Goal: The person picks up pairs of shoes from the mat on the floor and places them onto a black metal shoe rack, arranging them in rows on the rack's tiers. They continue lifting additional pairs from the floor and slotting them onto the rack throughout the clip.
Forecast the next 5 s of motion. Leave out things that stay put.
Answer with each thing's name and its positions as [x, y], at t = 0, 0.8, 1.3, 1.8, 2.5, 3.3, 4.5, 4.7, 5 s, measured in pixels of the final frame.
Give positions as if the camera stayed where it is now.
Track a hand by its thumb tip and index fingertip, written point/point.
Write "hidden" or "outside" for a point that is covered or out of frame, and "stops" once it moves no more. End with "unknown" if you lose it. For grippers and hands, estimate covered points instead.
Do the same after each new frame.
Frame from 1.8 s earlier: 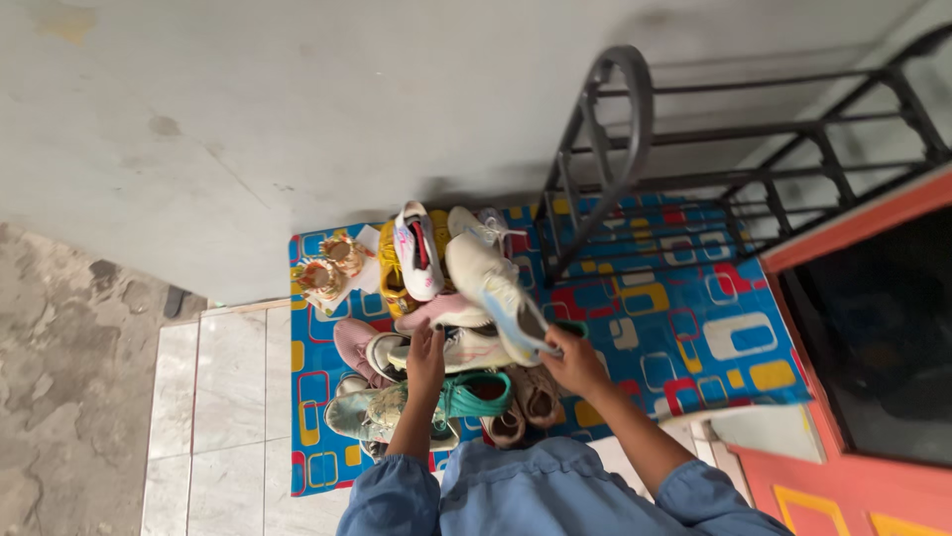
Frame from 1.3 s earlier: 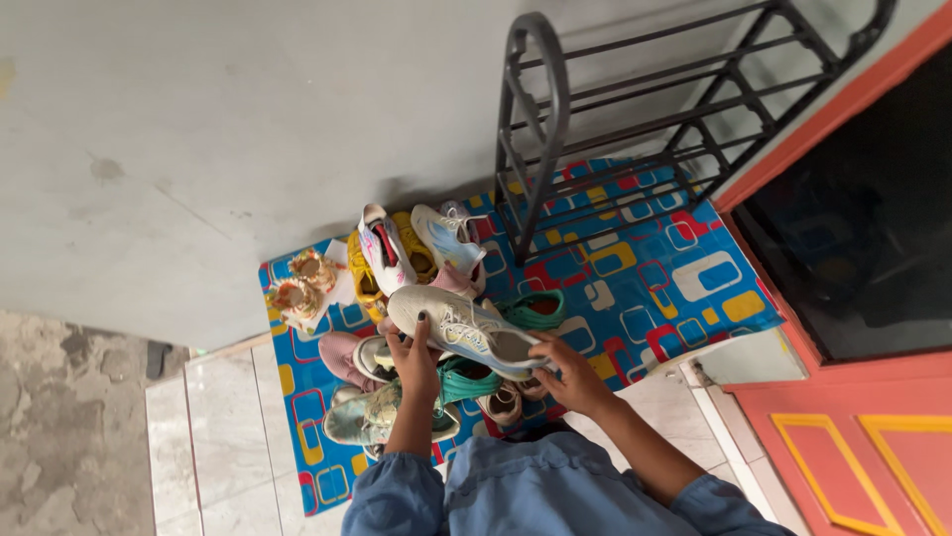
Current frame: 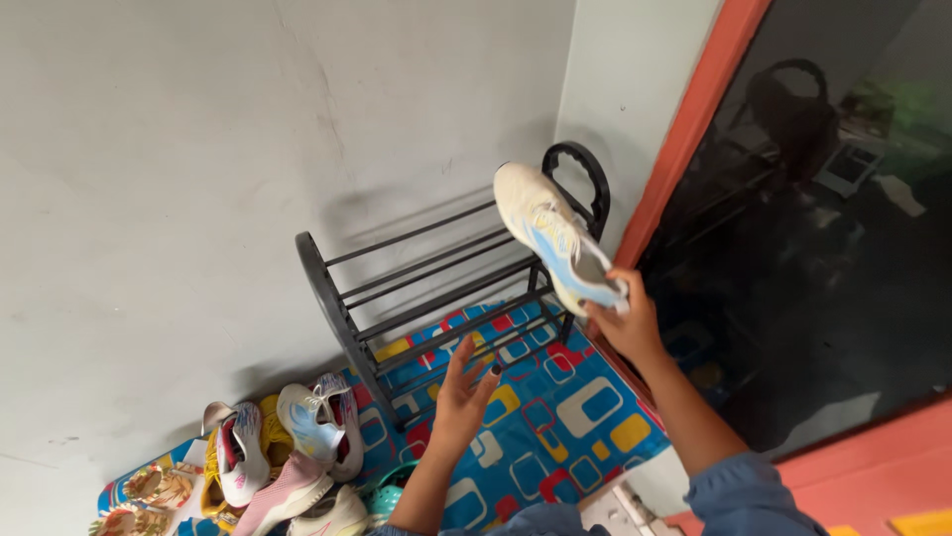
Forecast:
white and light blue sneaker: [556, 241] [556, 199] [562, 195] [557, 194] [564, 190] stops
left hand: [495, 374]/[466, 337] [510, 369]/[478, 340] [517, 375]/[483, 346] [524, 376]/[490, 349] [480, 381]/[452, 357] [370, 345]/[344, 333] [459, 328]/[434, 293] stops
right hand: [587, 304]/[608, 277] [572, 233]/[589, 200] [572, 243]/[600, 187] [571, 238]/[598, 186] [586, 227]/[606, 194] [607, 230]/[613, 213] [581, 235]/[597, 191] stops

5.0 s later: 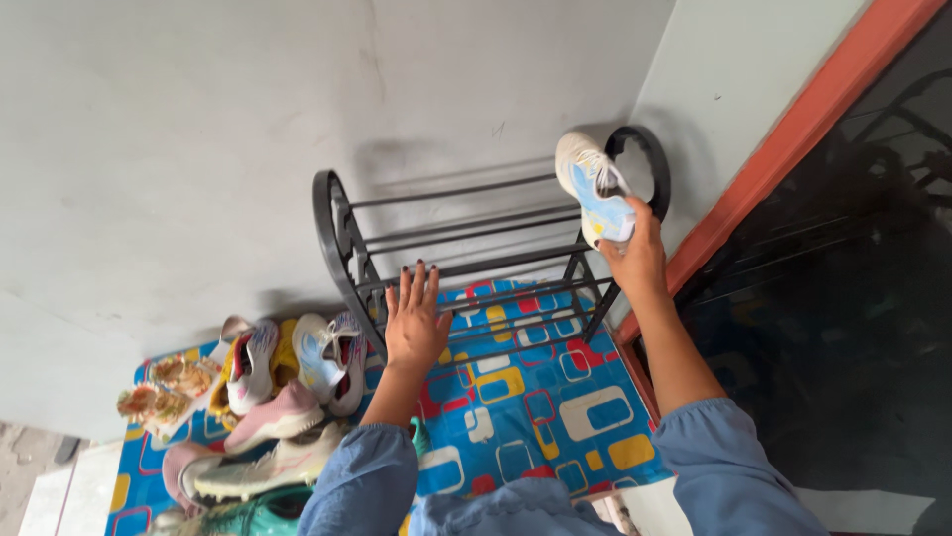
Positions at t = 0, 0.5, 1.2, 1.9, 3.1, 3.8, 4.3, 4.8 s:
white and light blue sneaker: [317, 356] [317, 356] [317, 356] [313, 343] [396, 246] [376, 234] [375, 230] [382, 232]
left hand: [449, 315]/[433, 270] [395, 423]/[375, 384] [312, 459]/[289, 427] [296, 426]/[271, 398] [384, 345]/[356, 299] [376, 333]/[351, 288] [399, 313]/[391, 248] [396, 305]/[401, 250]
right hand: [600, 245]/[629, 198] [495, 353]/[497, 337] [355, 381]/[360, 354] [350, 381]/[358, 370] [413, 308]/[429, 281] [386, 288]/[400, 241] [444, 298]/[449, 249] [518, 279]/[538, 240]

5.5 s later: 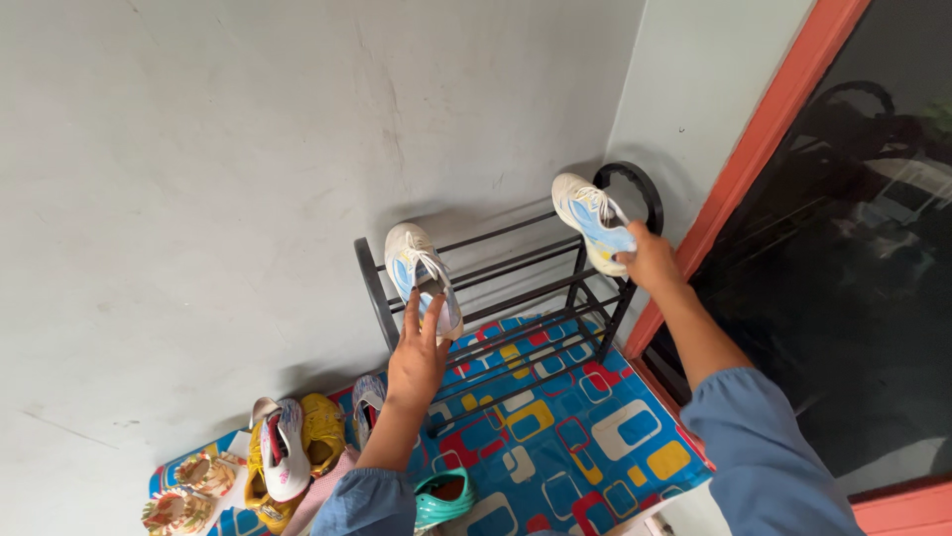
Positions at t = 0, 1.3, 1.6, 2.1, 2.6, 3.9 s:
white and light blue sneaker: [593, 223] [473, 263] [469, 256] [469, 256] [468, 258] [500, 237]
left hand: [448, 342]/[438, 295] [447, 344]/[435, 300] [421, 358]/[401, 320] [426, 363]/[400, 321] [439, 355]/[420, 303] [364, 524]/[342, 502]
right hand: [616, 256]/[628, 235] [489, 288]/[491, 256] [451, 321]/[443, 276] [441, 331]/[440, 294] [487, 295]/[489, 254] [459, 454]/[455, 445]

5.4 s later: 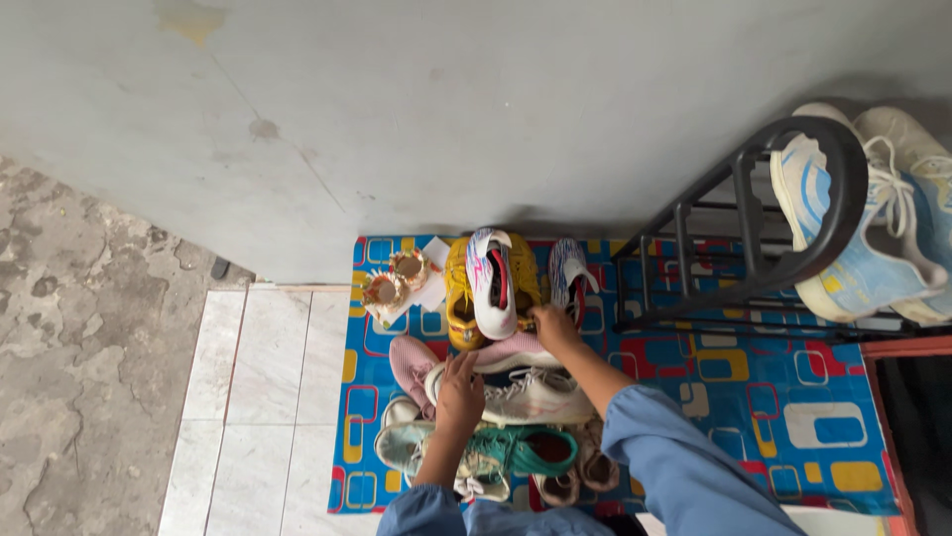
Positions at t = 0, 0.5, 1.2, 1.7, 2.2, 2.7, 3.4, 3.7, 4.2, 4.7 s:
yellow sneaker: [524, 278] [529, 275] [584, 270] [611, 309] [563, 336] [560, 326] [560, 326] [560, 326] [560, 326] [555, 351]
yellow sneaker: [461, 298] [461, 298] [461, 298] [461, 298] [461, 298] [461, 298] [484, 310] [480, 318] [492, 368] [486, 357]
left hand: [478, 377]/[475, 351] [473, 383]/[468, 359] [499, 354]/[493, 334] [516, 333]/[506, 312] [479, 353]/[468, 335] [458, 358]/[451, 339] [442, 391]/[433, 373] [453, 363]/[443, 346] [488, 369]/[479, 342] [495, 372]/[476, 341]
right hand: [536, 315]/[528, 312] [534, 332]/[525, 313] [610, 302]/[618, 294] [629, 364]/[636, 353] [571, 376]/[573, 353] [508, 349]/[504, 336] [476, 336]/[487, 317] [490, 366]/[501, 347] [516, 377]/[514, 351] [556, 376]/[563, 355]

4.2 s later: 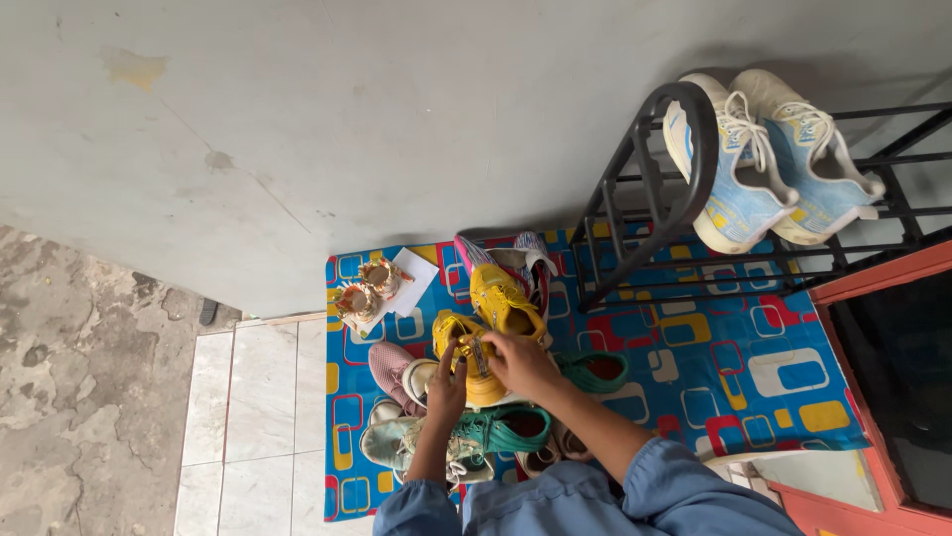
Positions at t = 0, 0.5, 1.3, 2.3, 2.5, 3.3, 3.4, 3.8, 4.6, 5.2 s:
yellow sneaker: [509, 305] [514, 328] [649, 361] outside outside outside outside outside [948, 150] [948, 150]
left hand: [464, 361]/[454, 338] [474, 365]/[453, 338] [569, 323]/[569, 312] outside [938, 187]/[897, 183] [883, 218]/[836, 212] [881, 221]/[834, 214] [822, 268]/[794, 252] [517, 381]/[505, 370] [451, 379]/[441, 365]
right hand: [487, 361]/[483, 337] [527, 357]/[530, 336] [704, 424]/[729, 374] outside outside [939, 204]/outside [937, 208]/outside [941, 217]/outside [595, 375]/[592, 365] [482, 336]/[469, 311]

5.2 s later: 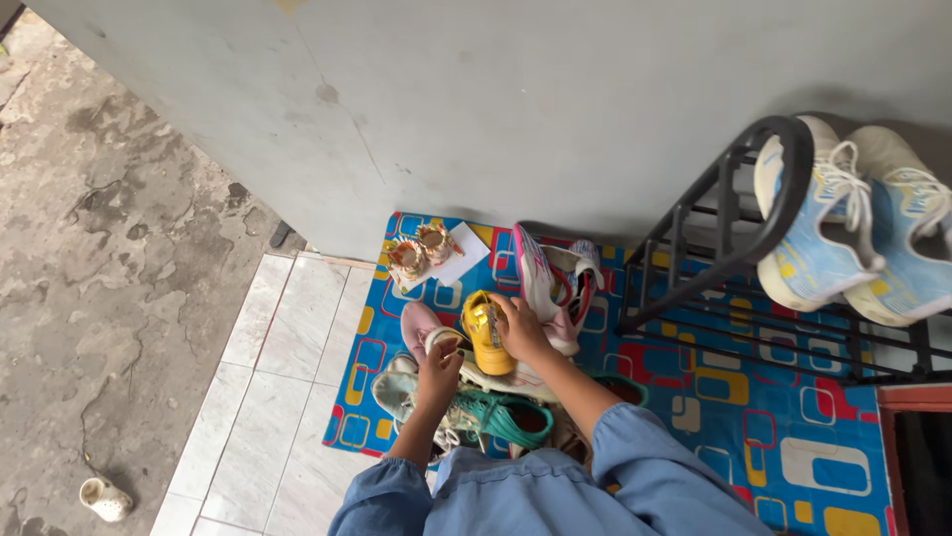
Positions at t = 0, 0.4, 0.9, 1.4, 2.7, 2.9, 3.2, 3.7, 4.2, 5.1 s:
yellow sneaker: [488, 332] [487, 334] [505, 308] [572, 317] outside outside outside outside outside outside
left hand: [458, 355]/[453, 340] [457, 351]/[452, 336] [476, 323]/[464, 312] [535, 305]/[546, 292] [923, 378]/[928, 311] [927, 377]/[936, 310] [940, 387]/outside outside outside outside
right hand: [499, 325]/[494, 297] [493, 339]/[496, 315] [522, 368]/[535, 357] [587, 409]/[627, 370] [947, 337]/outside [951, 302]/outside [934, 289]/outside outside outside outside

